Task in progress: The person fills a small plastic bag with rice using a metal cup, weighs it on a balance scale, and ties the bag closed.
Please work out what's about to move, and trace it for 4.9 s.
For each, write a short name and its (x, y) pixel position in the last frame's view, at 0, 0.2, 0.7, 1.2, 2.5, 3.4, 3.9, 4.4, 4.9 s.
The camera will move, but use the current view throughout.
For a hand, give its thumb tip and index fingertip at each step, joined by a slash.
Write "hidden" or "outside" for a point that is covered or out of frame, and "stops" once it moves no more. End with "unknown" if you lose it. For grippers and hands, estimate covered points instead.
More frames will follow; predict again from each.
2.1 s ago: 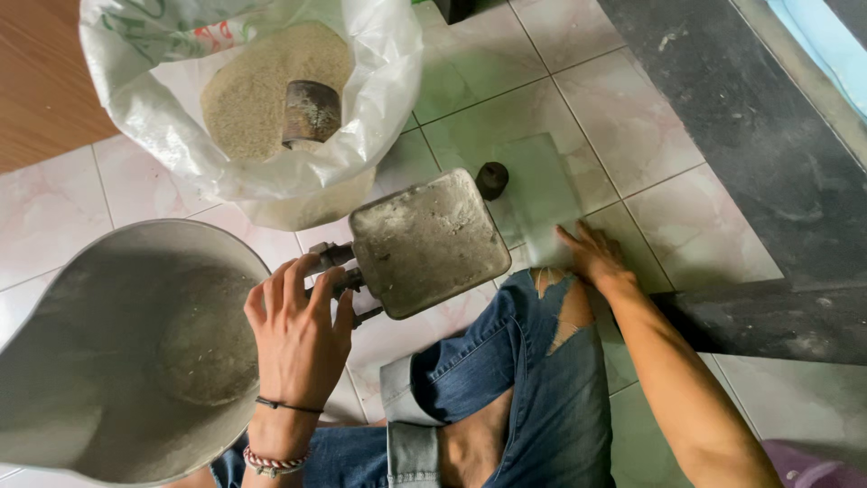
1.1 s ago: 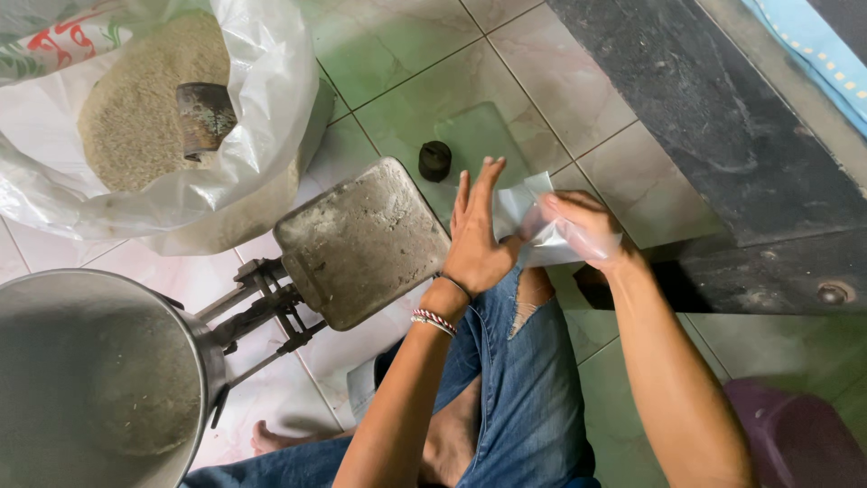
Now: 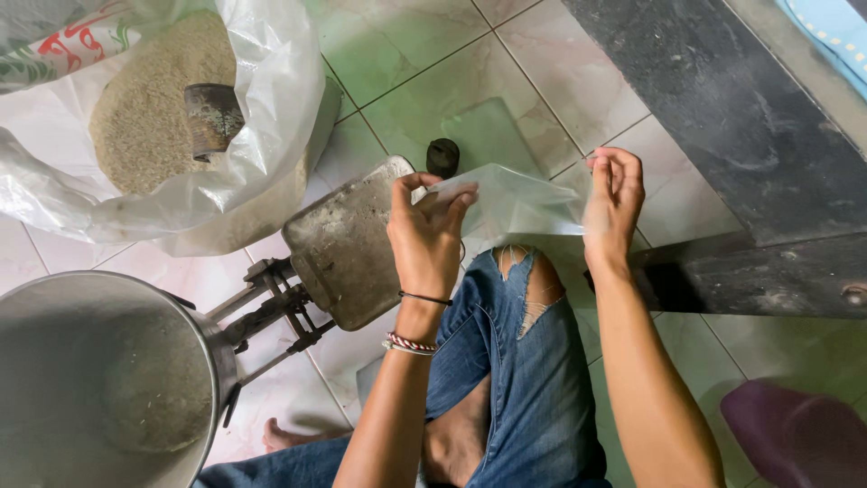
small clear plastic bag: (508, 203) (487, 196) (490, 183) (481, 193) (497, 210) (493, 213) (499, 223) (492, 186) (495, 193)
left hand: (471, 195)/(439, 178) (446, 200)/(378, 135) (493, 219)/(472, 164) (461, 191)/(473, 194) (477, 201)/(480, 221) (497, 240)/(500, 217) (511, 228)/(487, 228) (469, 202)/(468, 198) (491, 213)/(475, 199)
right hand: (605, 158)/(602, 153) (570, 169)/(564, 166) (505, 197)/(508, 196) (533, 208)/(530, 209) (526, 208)/(526, 209) (531, 224)/(540, 209) (507, 237)/(521, 241) (521, 211)/(524, 223) (501, 215)/(521, 195)

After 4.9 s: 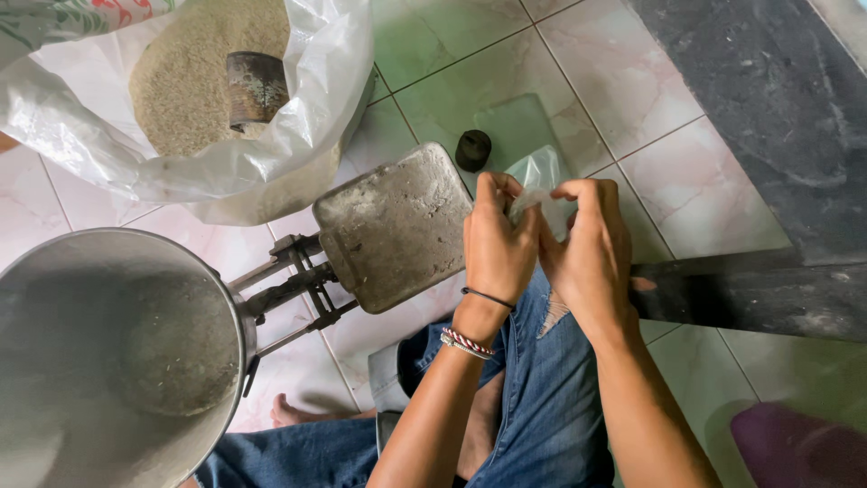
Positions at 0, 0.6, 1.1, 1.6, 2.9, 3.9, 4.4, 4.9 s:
small clear plastic bag: (536, 187) (441, 211) (197, 303) (53, 361) (131, 341) (140, 349) (146, 346) (147, 344)
rusty metal cup: (256, 89) (256, 89) (256, 89) (256, 89) (256, 89) (256, 89) (245, 89) (236, 28)
left hand: (530, 208)/(516, 192) (430, 207)/(421, 199) (114, 326)/(112, 312) (45, 374)/outside (118, 361)/(65, 365) (140, 357)/(114, 321) (112, 368)/(115, 330) (125, 369)/(117, 334)
right hand: (540, 210)/(563, 191) (460, 202)/(485, 237) (273, 276)/(267, 266) (55, 327)/(152, 319) (126, 287)/(139, 273) (135, 330)/(141, 335) (226, 144)/(206, 73) (233, 86)/outside

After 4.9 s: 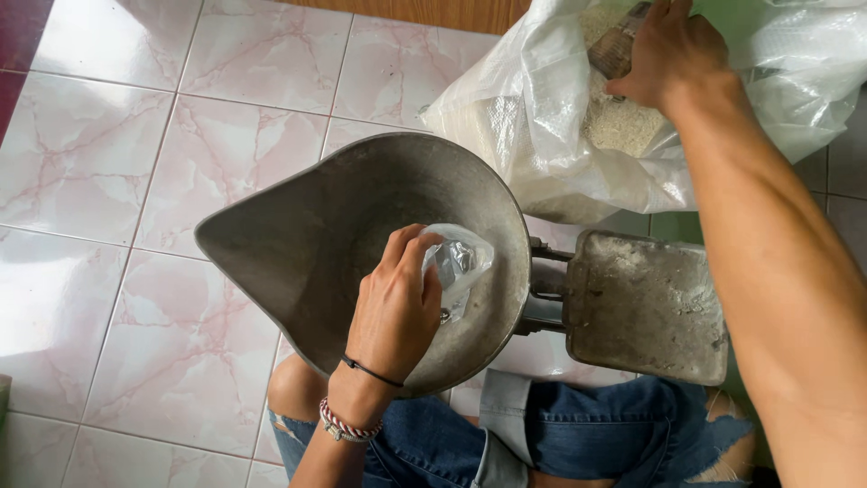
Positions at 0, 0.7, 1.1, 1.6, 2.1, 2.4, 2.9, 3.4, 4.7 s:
small clear plastic bag: (455, 266) (456, 265) (448, 266) (452, 267) (447, 266) (434, 269) (420, 273) (419, 275) (412, 266)
rusty metal cup: (620, 45) (609, 80) (601, 104) (650, 69) (611, 105) (484, 186) (454, 212) (447, 219) (438, 228)
left hand: (428, 273)/(438, 241) (427, 275)/(438, 240) (412, 264)/(429, 234) (426, 270)/(431, 231) (441, 284)/(430, 231) (427, 290)/(412, 236) (420, 287)/(397, 235) stops
right hand: (602, 94)/(666, 8) (586, 132)/(602, 131) (598, 82)/(591, 83) (693, 44)/(678, 47) (683, 69)/(657, 87) (519, 168)/(502, 145) (452, 217)/(462, 159) (439, 239)/(445, 173) (419, 262)/(429, 199)

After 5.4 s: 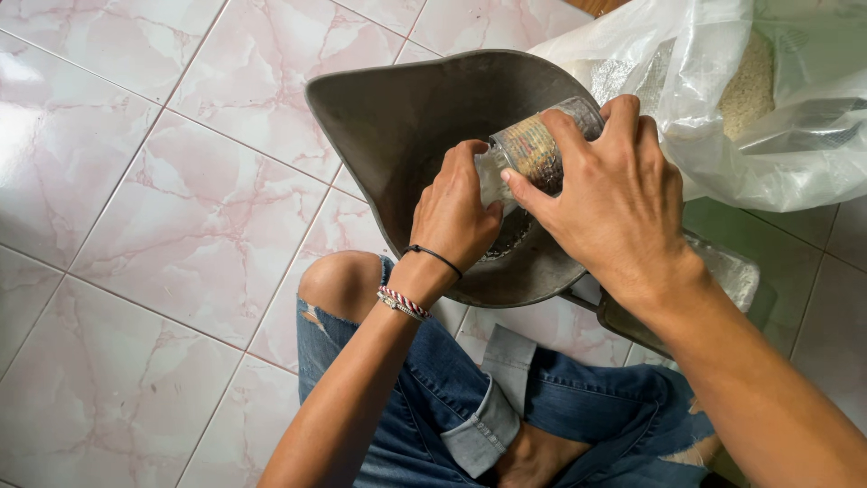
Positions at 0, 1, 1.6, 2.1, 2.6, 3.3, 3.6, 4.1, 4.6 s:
rusty metal cup: (547, 145) (540, 141) (534, 142) (531, 150) (525, 154) (527, 153) (533, 147) (552, 111) (558, 94)
left hand: (495, 206)/(482, 154) (490, 202)/(480, 149) (487, 201)/(480, 150) (492, 202)/(478, 153) (490, 206)/(479, 155) (483, 205)/(478, 157) (480, 192)/(477, 151) (467, 206)/(471, 160) (482, 194)/(488, 149)
right hand: (514, 179)/(552, 120) (507, 177)/(547, 117) (501, 179)/(541, 121) (502, 198)/(539, 130) (507, 207)/(543, 142) (523, 211)/(565, 156) (526, 212)/(584, 137) (584, 127)/(614, 114) (599, 104)/(593, 116)

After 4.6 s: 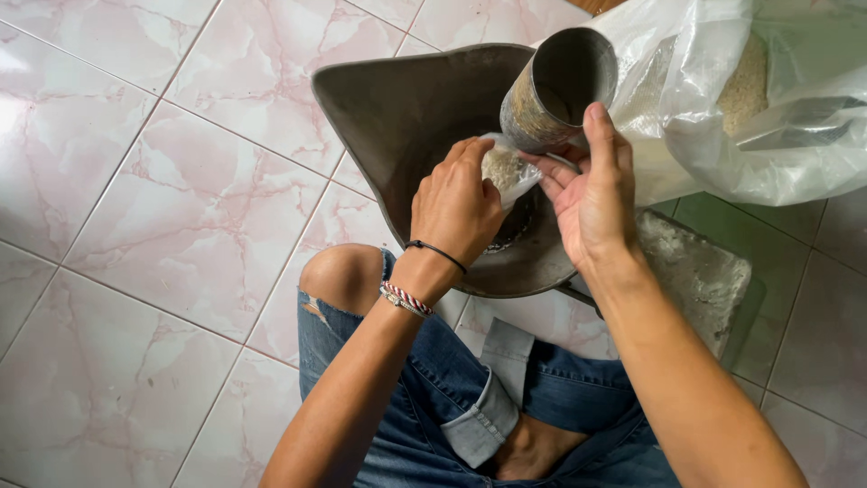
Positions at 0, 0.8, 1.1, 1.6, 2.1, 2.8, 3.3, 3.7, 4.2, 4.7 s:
small clear plastic bag: (505, 171) (528, 180) (528, 181) (537, 178) (539, 176) (530, 179) (526, 178) (523, 184) (527, 174) (520, 176)
rusty metal cup: (558, 89) outside (835, 71) (713, 83) (675, 112) (738, 75) (818, 65) (792, 64) (669, 108) (609, 127)
left hand: (482, 188)/(488, 143) (504, 179)/(517, 148) (504, 190)/(515, 155) (514, 186)/(525, 153) (519, 188)/(529, 154) (508, 192)/(517, 154) (509, 195)/(513, 154) (509, 199)/(515, 153) (509, 194)/(518, 144) (512, 197)/(520, 142)
right hand: (599, 100)/(592, 112) outside (852, 66)/outside (688, 116)/(758, 50) (645, 145)/(692, 95) (772, 62)/(763, 71) outside/(838, 66) (866, 60)/(837, 66) (730, 107)/(718, 86) (605, 140)/(649, 92)

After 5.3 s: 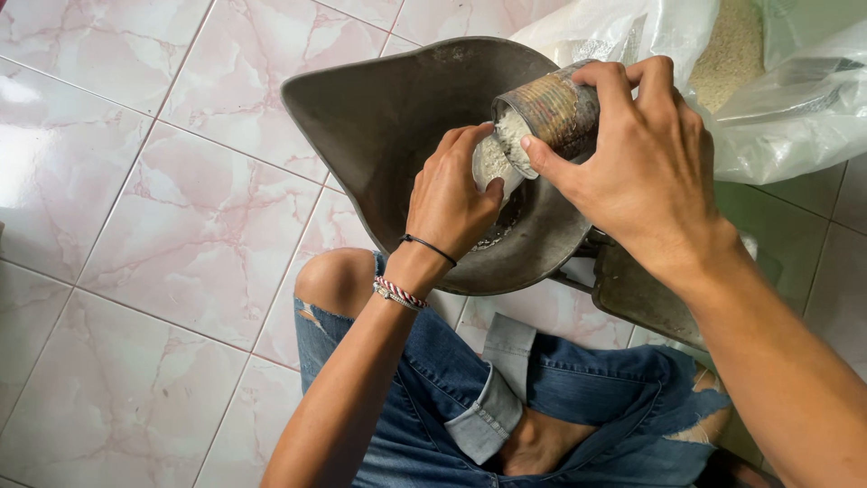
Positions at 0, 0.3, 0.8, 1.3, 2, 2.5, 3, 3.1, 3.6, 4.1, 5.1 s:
right hand: (531, 148)/(577, 76) (530, 149)/(576, 78) (527, 153)/(574, 86) (521, 154)/(575, 85) (524, 155)/(583, 89) (520, 163)/(574, 91) (517, 162)/(569, 96) (518, 165)/(568, 99) (510, 166)/(568, 105) (508, 173)/(571, 108) (519, 162)/(588, 101)

